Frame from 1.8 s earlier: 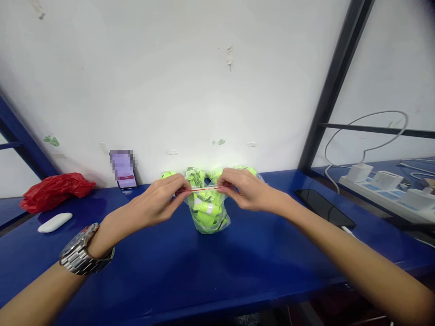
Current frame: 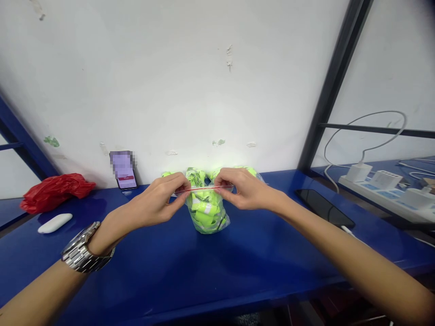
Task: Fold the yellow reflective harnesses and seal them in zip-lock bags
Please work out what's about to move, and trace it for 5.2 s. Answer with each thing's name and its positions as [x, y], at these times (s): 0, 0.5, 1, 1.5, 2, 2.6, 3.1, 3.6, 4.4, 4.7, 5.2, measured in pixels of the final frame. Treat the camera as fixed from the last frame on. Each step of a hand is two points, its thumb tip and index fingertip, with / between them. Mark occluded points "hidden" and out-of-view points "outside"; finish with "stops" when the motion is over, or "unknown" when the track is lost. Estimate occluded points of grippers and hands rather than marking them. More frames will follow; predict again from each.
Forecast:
zip-lock bag packed with a yellow harness: [207, 211] [207, 211] [207, 212] [206, 214] [207, 210] [202, 221] [133, 224] [141, 194] [142, 186] stops
clear zip-lock bag: [168, 176] [168, 176] [168, 176] [168, 176] [168, 176] [168, 176] [168, 176] [162, 188] [190, 201] [185, 209] [192, 206]
yellow reflective harness with black buckle: [168, 176] [168, 176] [168, 176] [168, 176] [168, 176] [168, 176] [168, 176] [160, 189] [184, 199] [178, 199] [189, 204]
left hand: [189, 193]/[189, 196] [192, 194]/[192, 197] [196, 195]/[194, 200] [202, 194]/[198, 200] [183, 189]/[181, 197] [202, 238]/[206, 207] [119, 244]/[141, 231] [137, 205]/[147, 198] [190, 200]/[186, 209] [202, 206]/[196, 218] [193, 203]/[189, 212]
right hand: [220, 191]/[220, 192] [216, 191]/[219, 194] [212, 193]/[216, 197] [207, 193]/[212, 198] [232, 190]/[229, 194] [214, 206]/[218, 214] [172, 204]/[179, 194] [184, 177]/[185, 183] [202, 202]/[209, 212] [208, 215]/[210, 221] [219, 205]/[225, 212]

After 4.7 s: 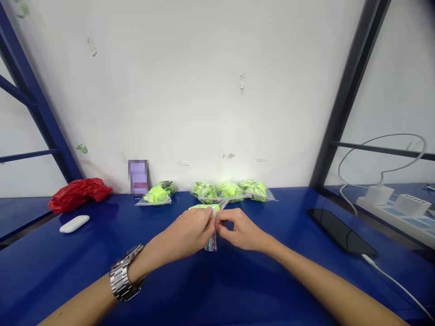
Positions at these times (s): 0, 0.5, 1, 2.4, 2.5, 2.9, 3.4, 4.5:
clear zip-lock bag: [208, 222] [212, 219] [216, 222] [215, 221] [215, 221] [216, 218] stops
yellow reflective harness with black buckle: [204, 214] [210, 217] [210, 222] [211, 221] [211, 221] [212, 218] stops
left hand: [214, 219]/[208, 230] [205, 215]/[202, 224] [203, 208]/[200, 214] [195, 202]/[182, 220] [194, 202]/[182, 220] [193, 204]/[185, 217] [192, 200]/[189, 211] [202, 211]/[199, 205]
right hand: [219, 228]/[222, 235] [229, 220]/[235, 227] [221, 214]/[220, 206] [220, 220]/[216, 222] [221, 219]/[215, 218] [222, 217]/[220, 221] [228, 213]/[228, 214] [224, 222]/[220, 222]

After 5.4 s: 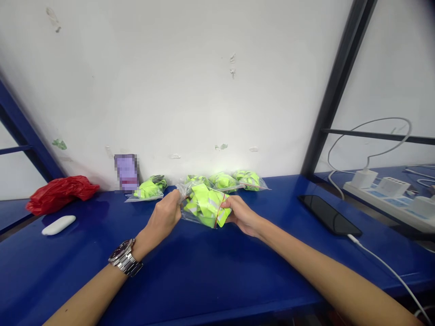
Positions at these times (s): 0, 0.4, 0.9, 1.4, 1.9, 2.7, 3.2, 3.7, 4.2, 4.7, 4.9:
clear zip-lock bag: [200, 205] [192, 207] [194, 205] [191, 205] [192, 211] [195, 209] [191, 210] [199, 164] [195, 172] stops
yellow reflective harness with black buckle: [206, 206] [201, 207] [209, 205] [211, 205] [212, 209] [209, 209] [213, 212] [214, 218] [211, 216] [196, 206] [200, 201]
left hand: [176, 202]/[175, 206] [179, 193]/[172, 195] [177, 191]/[172, 193] [178, 194]/[173, 197] [180, 204]/[176, 209] [190, 216]/[191, 208] [180, 197]/[177, 200] [186, 152]/[179, 152] [213, 196]/[214, 191] [202, 174]/[182, 184] [201, 168]/[190, 178]
right hand: [225, 205]/[218, 204] [214, 207]/[220, 207] [220, 199]/[230, 196] [228, 196]/[240, 195] [228, 193]/[235, 191] [232, 206]/[240, 207] [209, 233]/[210, 195] [213, 240]/[210, 201] [223, 231]/[211, 231] [236, 200]/[229, 196] [236, 189]/[235, 174]

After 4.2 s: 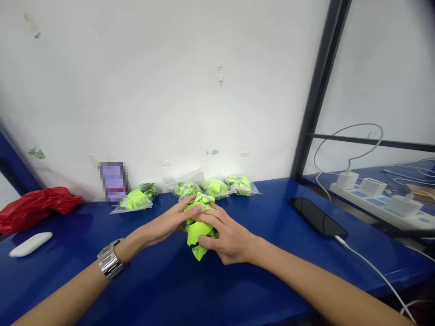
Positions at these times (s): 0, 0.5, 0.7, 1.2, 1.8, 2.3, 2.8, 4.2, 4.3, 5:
yellow reflective harness with black buckle: [200, 225] [184, 216] [188, 210] [192, 175] [182, 190] [174, 219] [167, 222] [168, 223] stops
left hand: [200, 206]/[202, 200] [188, 183]/[166, 195] [187, 177]/[176, 188] [169, 124]/[180, 131] [110, 141]/[127, 145] [141, 171]/[136, 170] [213, 250]/[216, 225] [191, 240]/[201, 217] [189, 238]/[198, 215] [179, 235]/[182, 209]
right hand: [212, 242]/[199, 244] [224, 208]/[218, 205] [224, 197]/[223, 181] [208, 213]/[197, 203] [221, 196]/[218, 204] [206, 228]/[202, 230] [207, 230]/[206, 222] [213, 231]/[206, 220] [211, 231]/[204, 216] [214, 229]/[210, 206]

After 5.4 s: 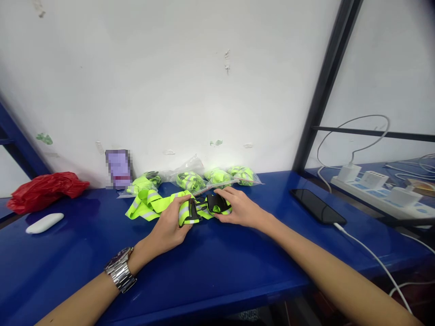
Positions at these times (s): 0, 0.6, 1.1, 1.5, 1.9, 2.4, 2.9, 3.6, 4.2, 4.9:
yellow reflective harness with black buckle: [177, 206] [177, 205] [180, 204] [182, 198] [184, 194] [182, 191] [188, 196] [184, 204] [181, 209] [182, 207]
left hand: [188, 219]/[191, 197] [194, 221]/[197, 200] [211, 230]/[213, 229] [205, 207]/[206, 221] [198, 177]/[201, 180] [191, 182]/[186, 172] [200, 206]/[206, 202] [203, 218]/[199, 231] [214, 226]/[204, 235] [215, 220]/[210, 225]
right hand: [217, 215]/[212, 193] [214, 223]/[207, 187] [217, 208]/[214, 191] [215, 202]/[215, 186] [212, 204]/[212, 191] [197, 221]/[188, 223] [216, 195]/[213, 184] [221, 217]/[220, 223] [200, 268]/[201, 236] [199, 278]/[197, 219]

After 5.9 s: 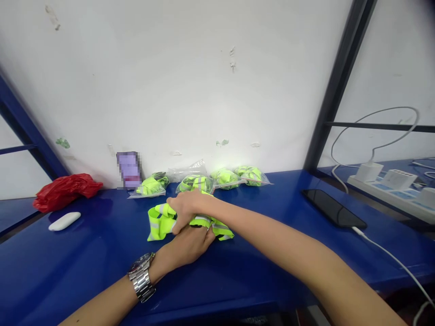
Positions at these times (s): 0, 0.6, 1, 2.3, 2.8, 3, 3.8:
yellow reflective harness with black buckle: [188, 220] [209, 196] [206, 187] [218, 203] [213, 203] [213, 205] [217, 199]
left hand: [209, 232]/[206, 242] [211, 226]/[208, 235] [212, 229]/[214, 234] [213, 229]/[210, 232] [211, 229]/[213, 217] [214, 238]/[215, 216] [209, 229]/[217, 214]
right hand: [173, 233]/[171, 207] [196, 172]/[206, 160] [208, 215]/[200, 206] [231, 221]/[225, 217] [225, 216]/[216, 218] [225, 230]/[217, 216] [221, 227]/[220, 217]

